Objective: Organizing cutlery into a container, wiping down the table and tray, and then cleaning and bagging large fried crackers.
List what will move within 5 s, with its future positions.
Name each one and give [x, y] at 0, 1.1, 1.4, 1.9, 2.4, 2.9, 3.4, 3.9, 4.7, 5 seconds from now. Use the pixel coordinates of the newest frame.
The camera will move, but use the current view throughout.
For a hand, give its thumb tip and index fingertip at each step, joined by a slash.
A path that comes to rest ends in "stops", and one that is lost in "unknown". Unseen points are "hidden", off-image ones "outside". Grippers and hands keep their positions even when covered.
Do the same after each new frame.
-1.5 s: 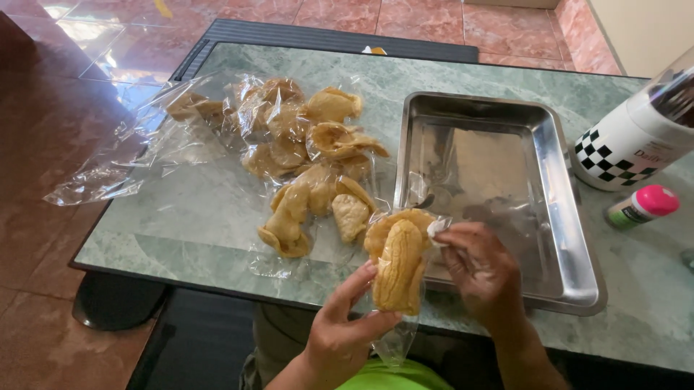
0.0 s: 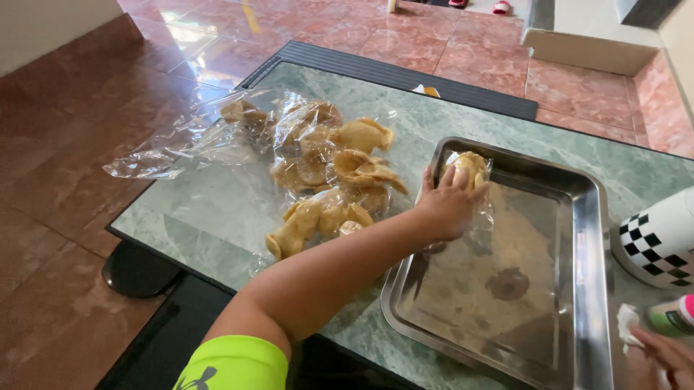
crumpled white tissue: [629, 325] [420, 255] [351, 264] [370, 303] [410, 258] [380, 262] [441, 249] [379, 370] [436, 323] [410, 299]
small bag of fried crackers: [367, 172] [393, 197] [401, 221] [381, 228] [401, 258] [407, 284] [408, 292] [403, 284] [422, 285] [412, 286]
left hand: [459, 210]/[482, 179] [341, 224]/[356, 194] [352, 268]/[366, 233] [335, 261]/[368, 242] [371, 311]/[382, 269] [383, 343]/[390, 286] [363, 339]/[392, 298] [357, 324]/[384, 292] [359, 316]/[351, 268] [361, 325]/[357, 282]
right hand: [653, 328]/[648, 320] [438, 274]/[440, 257] [372, 276]/[366, 259] [391, 315]/[378, 302] [419, 274]/[417, 265] [398, 264]/[394, 249] [452, 258]/[448, 254] [400, 367]/[393, 357] [460, 334]/[461, 322] [423, 315]/[422, 295]

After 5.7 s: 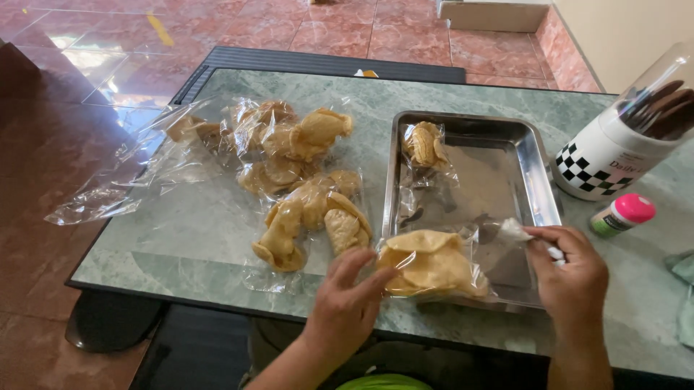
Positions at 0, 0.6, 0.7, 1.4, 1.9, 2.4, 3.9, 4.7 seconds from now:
crumpled white tissue: [516, 232] [538, 245] [538, 251] [508, 250] [413, 290] [406, 299] [383, 259] [424, 212]
small bag of fried crackers: [430, 265] [425, 197] [414, 198] stops
small bag of fried crackers: [346, 224] [346, 224] [346, 224] [352, 233] [352, 233] [358, 259] [381, 283] [385, 289]
left hand: [377, 289]/[392, 269] [421, 160]/[427, 164] [420, 157]/[426, 160] [337, 207]/[332, 170] [329, 213]/[324, 191] [358, 277]/[341, 221] [390, 291]/[376, 252] [394, 305]/[372, 258]
right hand: [527, 240]/[528, 229] [550, 256]/[552, 245] [551, 260]/[553, 250] [517, 257]/[520, 251] [421, 286]/[415, 283] [408, 297]/[404, 290] [395, 253]/[390, 243] [436, 213]/[433, 210]

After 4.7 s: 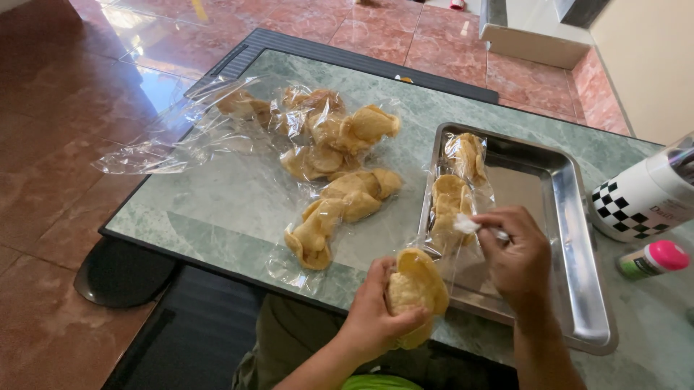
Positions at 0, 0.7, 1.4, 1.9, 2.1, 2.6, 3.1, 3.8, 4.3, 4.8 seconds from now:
crumpled white tissue: [466, 224] [420, 283] [458, 238] [421, 266] [392, 325] [448, 270] [542, 250] [526, 272] [549, 275] [557, 270]
small bag of fried crackers: [416, 295] [415, 294] [416, 294] [420, 278] [420, 263] [428, 282] [429, 235] [479, 232] [470, 240] [470, 240]
small bag of fried crackers: [311, 238] [311, 238] [311, 238] [311, 238] [311, 238] [311, 238] [311, 238] [311, 238] [325, 218] [310, 237]
left hand: [425, 312]/[406, 261] [410, 281]/[411, 252] [402, 280]/[431, 276] [401, 257]/[425, 262] [396, 248]/[428, 252] [395, 259]/[431, 260] [407, 235]/[401, 202] [485, 259]/[456, 210] [345, 247]/[302, 191] [315, 250]/[286, 203]
right hand: [480, 227]/[476, 223] [430, 285]/[433, 274] [462, 250]/[464, 242] [434, 277]/[434, 264] [411, 321]/[409, 311] [460, 273]/[464, 270] [542, 258]/[549, 257] [535, 281]/[541, 274] [555, 283]/[562, 283] [553, 273]/[563, 272]

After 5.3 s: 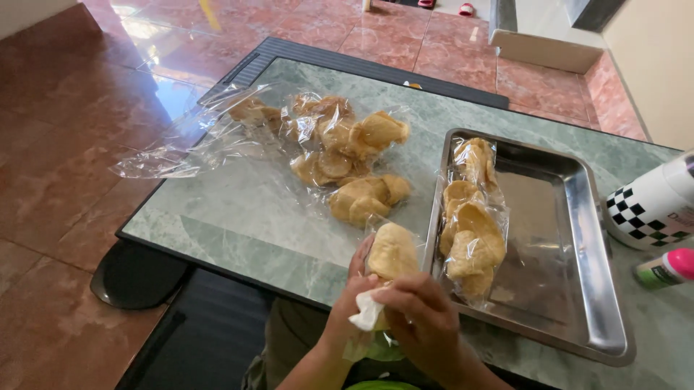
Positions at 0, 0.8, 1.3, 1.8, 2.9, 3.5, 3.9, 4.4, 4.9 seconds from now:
crumpled white tissue: [368, 310] [399, 304] [402, 286] [432, 259] [411, 323] [440, 271] [462, 270] [406, 311] [413, 315]
small bag of fried crackers: [390, 268] [384, 281] [397, 300] [399, 312] [402, 280] [437, 313] [427, 293] [414, 267] [409, 266]
left hand: [368, 276]/[374, 238] [362, 277]/[374, 240] [381, 297]/[396, 255] [380, 307]/[402, 262] [379, 278]/[388, 251] [422, 322]/[422, 271] [407, 302]/[409, 258] [397, 280]/[391, 243] [384, 270]/[381, 247]
right hand: [385, 305]/[380, 298] [409, 301]/[406, 297] [418, 282]/[417, 270] [444, 264]/[439, 257] [418, 323]/[421, 317] [459, 275]/[457, 266] [470, 281]/[471, 273] [425, 324]/[427, 316] [429, 326]/[432, 320]

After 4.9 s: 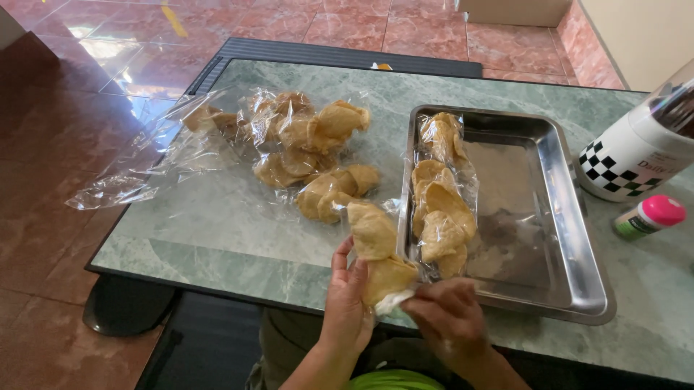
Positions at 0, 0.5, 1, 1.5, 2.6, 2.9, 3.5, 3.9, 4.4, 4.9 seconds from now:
crumpled white tissue: [393, 301] [403, 288] [381, 281] [404, 275] [585, 160] [523, 131] [552, 138] [571, 153] [655, 135] [463, 164]
small bag of fried crackers: [380, 253] [398, 272] [401, 273] [393, 262] [557, 117] [501, 125] [487, 117] stops
small bag of fried crackers: [335, 191] [335, 191] [335, 191] [335, 191] [335, 191] [335, 191] [335, 187] [347, 174] [453, 109] [464, 158]
left hand: [358, 260]/[356, 237] [366, 265]/[391, 261] [390, 299]/[387, 244] [377, 280]/[376, 242] [514, 137]/[469, 82] [469, 287]/[487, 247] [368, 221]/[353, 175] [358, 209]/[344, 153] [449, 141]/[446, 81] [454, 146]/[457, 127]
right hand: [410, 310]/[411, 303] [417, 303]/[420, 293] [407, 278]/[407, 263] [422, 286]/[420, 272] [533, 166]/[564, 135] [501, 130]/[504, 134] [551, 139]/[550, 135] [580, 163]/[569, 146] [630, 151]/[671, 127] [484, 171]/[485, 147]

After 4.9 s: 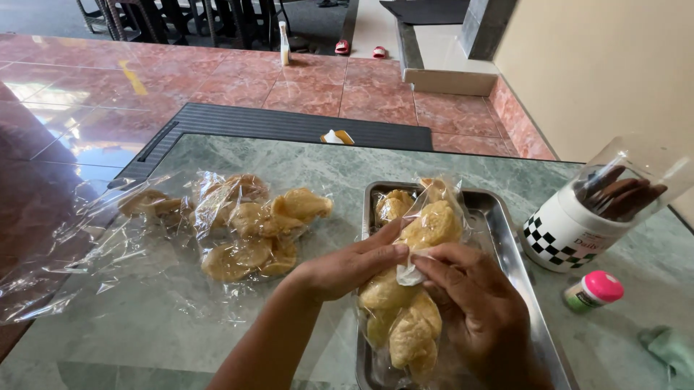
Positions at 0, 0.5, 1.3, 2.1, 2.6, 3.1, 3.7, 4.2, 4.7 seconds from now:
crumpled white tissue: [410, 271] [460, 230] [407, 286] [420, 280] [457, 245] [439, 250] [395, 271] [401, 290] [462, 217]
small bag of fried crackers: [410, 265] [398, 262] [398, 256] [403, 260] [410, 278] [404, 266] [415, 251] [402, 256] [417, 254]
left hand: [401, 248]/[406, 216] [397, 248]/[413, 219] [387, 217]/[418, 237] [382, 221]/[418, 242] [408, 250]/[439, 267] [397, 238]/[424, 245] [396, 224]/[429, 237] [388, 218]/[426, 243] [392, 228]/[430, 230]
right hand: [431, 277]/[428, 255] [461, 244]/[464, 233] [415, 298]/[414, 285] [429, 283]/[429, 273] [468, 240]/[475, 235] [445, 254]/[449, 250] [414, 296]/[407, 272] [420, 304]/[418, 292] [475, 240]/[476, 225]

